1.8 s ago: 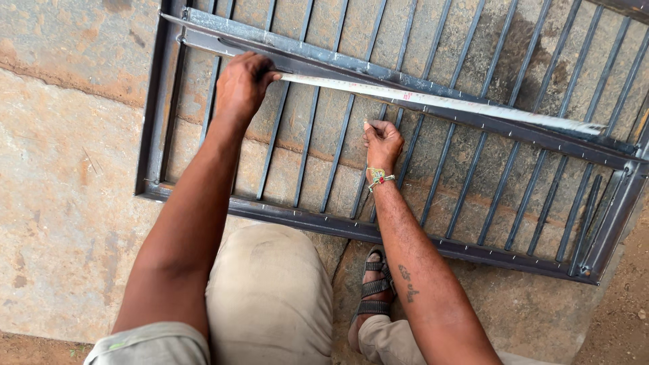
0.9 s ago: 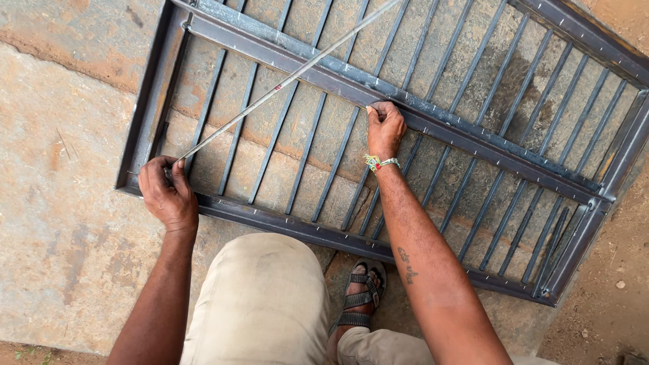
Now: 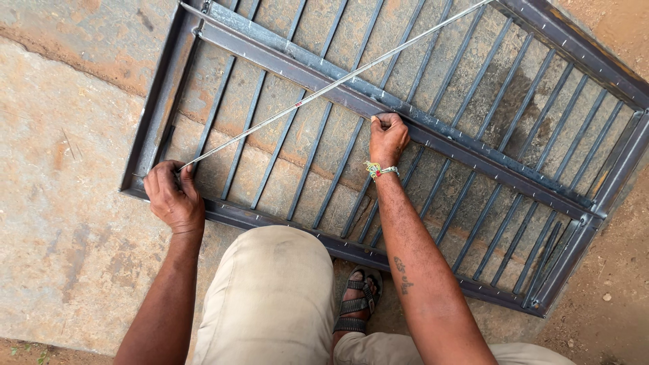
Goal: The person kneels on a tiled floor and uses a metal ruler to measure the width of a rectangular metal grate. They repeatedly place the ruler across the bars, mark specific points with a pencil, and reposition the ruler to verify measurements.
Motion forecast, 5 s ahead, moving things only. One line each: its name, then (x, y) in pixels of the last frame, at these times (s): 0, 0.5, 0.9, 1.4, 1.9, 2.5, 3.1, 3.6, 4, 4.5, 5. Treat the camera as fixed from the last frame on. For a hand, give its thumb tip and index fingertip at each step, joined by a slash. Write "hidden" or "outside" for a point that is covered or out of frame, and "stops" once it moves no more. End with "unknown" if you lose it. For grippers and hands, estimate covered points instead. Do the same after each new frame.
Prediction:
metal tape measure: (309, 98) (319, 85) (342, 93) outside (13, 363) (46, 171) (73, 108) (84, 105) (94, 110) stops
small white chalk piece: (373, 119) (409, 106) (422, 98) (440, 87) (431, 85) (443, 147) (382, 139) (343, 123) (342, 105) stops
left hand: (190, 163)/(180, 168) (192, 167)/(181, 168) (192, 186)/(181, 188) outside outside (35, 145)/(53, 149) (93, 104)/(68, 87) (102, 102)/(79, 86) (114, 113)/(91, 96) stops
right hand: (374, 120)/(377, 121) (408, 106)/(413, 106) (444, 119)/(446, 112) (437, 78)/(446, 78) (431, 78)/(438, 77) (443, 141)/(448, 140) (384, 139)/(385, 133) (344, 118)/(347, 117) (341, 103)/(345, 106) (341, 97)/(344, 101) (339, 103)/(343, 104)

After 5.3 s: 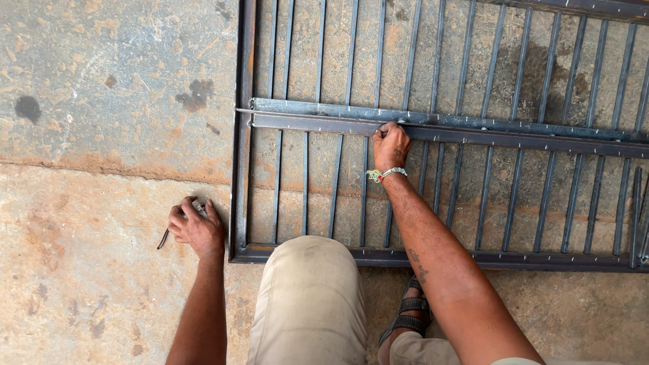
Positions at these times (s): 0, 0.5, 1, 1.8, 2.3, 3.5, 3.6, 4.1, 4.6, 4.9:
metal tape measure: (198, 207) (199, 208) (244, 165) (381, 156) (401, 145) (435, 145) stops
small white chalk piece: (380, 152) (383, 183) hidden hidden hidden hidden hidden hidden hidden hidden
left hand: (210, 203)/(193, 197) (212, 204)/(195, 198) (278, 168)/(250, 162) (365, 158)/(351, 143) (377, 142)/(370, 133) (359, 140)/(350, 131) stops
right hand: (378, 134)/(380, 134) (383, 184)/(386, 184) (374, 182)/(370, 181) (426, 155)/(423, 158) (430, 140)/(432, 139) (447, 140)/(448, 142) stops

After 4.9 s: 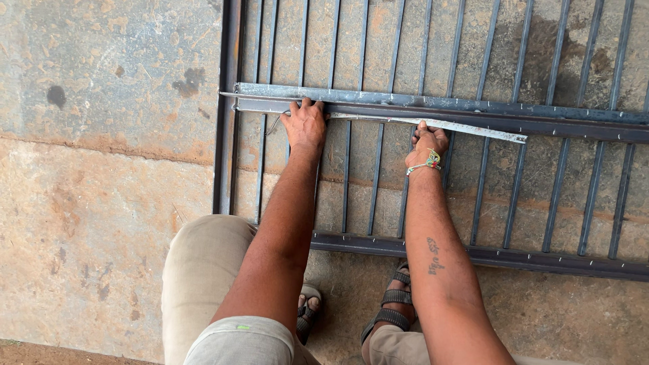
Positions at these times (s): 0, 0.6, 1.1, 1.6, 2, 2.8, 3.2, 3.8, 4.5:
metal tape measure: (408, 120) (407, 121) (436, 1) outside outside outside (269, 6) (270, 6) (344, 22)
left hand: (327, 116)/(320, 106) (326, 116)/(319, 107) (345, 42)/(333, 46) (283, 1)/(277, 9) (272, 13)/(267, 23) (257, 17)/(251, 27) (258, 21)/(250, 32) (248, 30)/(242, 37) (240, 64)/(233, 61)
right hand: (421, 115)/(422, 117) (421, 115)/(422, 117) (403, 123)/(405, 110) (354, 119)/(357, 123) (352, 117)/(350, 116) (349, 115)/(350, 114) (349, 115)/(351, 113) (352, 123)/(353, 122) (353, 117)/(353, 111)

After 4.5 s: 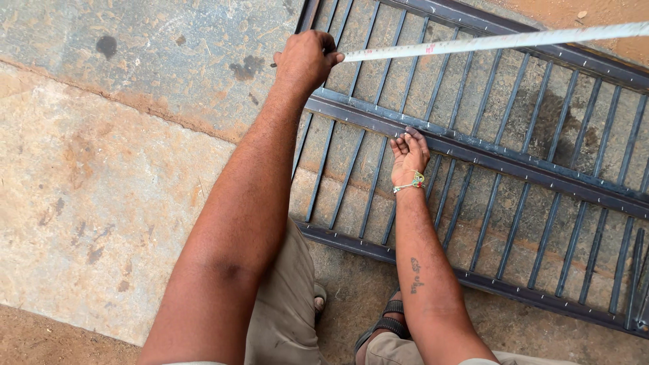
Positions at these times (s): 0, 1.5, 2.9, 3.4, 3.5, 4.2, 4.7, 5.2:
metal tape measure: (446, 47) (383, 138) (400, 130) stops
left hand: (343, 57)/(334, 54) (314, 114)/(308, 105) (325, 105)/(318, 95) stops
right hand: (408, 131)/(410, 125) (400, 138)/(398, 142) (423, 135)/(423, 139) (425, 135)/(424, 141) stops

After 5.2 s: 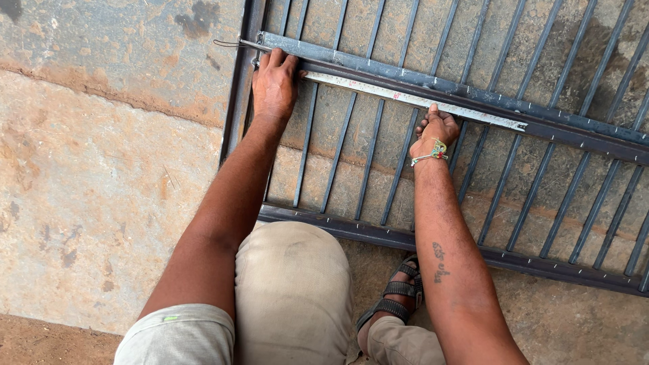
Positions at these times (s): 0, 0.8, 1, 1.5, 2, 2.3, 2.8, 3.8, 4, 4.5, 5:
metal tape measure: (402, 97) (401, 95) (401, 95) (397, 93) (395, 92) (394, 91) (393, 90) (386, 73) (395, 64) (388, 5) (272, 48)
small white chalk piece: hidden hidden hidden (375, 111) (367, 101) (364, 96) (360, 91) hidden hidden (366, 103) (374, 101)
left hand: (306, 70)/(297, 55) (305, 70)/(296, 56) (307, 70)/(296, 57) (305, 70)/(297, 57) (304, 69)/(296, 54) (304, 69)/(297, 56) (302, 69)/(294, 55) (293, 65)/(280, 55) (284, 66)/(271, 60) (263, 65)/(252, 66) (201, 125)/(194, 127)
right hand: (434, 101)/(432, 109) (433, 102)/(430, 109) (434, 104)/(432, 113) (375, 106)/(372, 100) (366, 98)/(367, 95) (364, 93)/(367, 92) (360, 89)/(364, 91) (359, 88)/(363, 89) (361, 85)/(364, 86) (366, 102)/(369, 102) (374, 99)/(376, 98)

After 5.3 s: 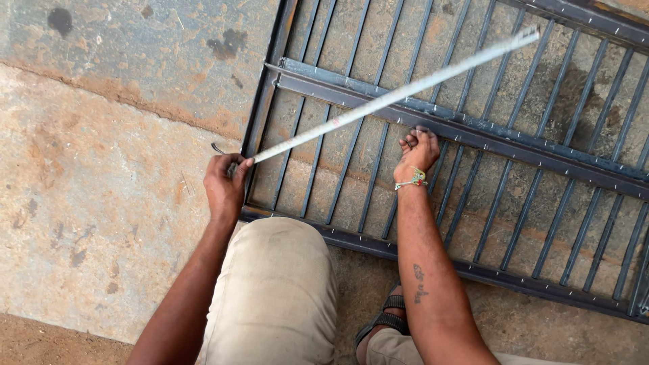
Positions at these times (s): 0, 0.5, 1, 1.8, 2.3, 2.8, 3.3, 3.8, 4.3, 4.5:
metal tape measure: (380, 102) (377, 139) (425, 135) (428, 129) (428, 128) (427, 128) (415, 134) (393, 120) (416, 72) (396, 66)
left hand: (249, 160)/(241, 160) (291, 124)/(280, 117) (360, 117)/(350, 108) (358, 110)/(350, 98) (356, 109)/(349, 97) (356, 109)/(348, 96) (337, 116)/(328, 103) (318, 100)/(310, 90) (310, 95)/(300, 90) (304, 93)/(295, 92)
right hand: (421, 131)/(420, 127) (483, 165)/(458, 145) (401, 131)/(402, 132) (410, 122)/(415, 122) (408, 122)/(413, 122) (409, 122)/(414, 121) (397, 130)/(402, 131) (392, 117)/(396, 118) (332, 133)/(348, 104) (327, 132)/(344, 101)

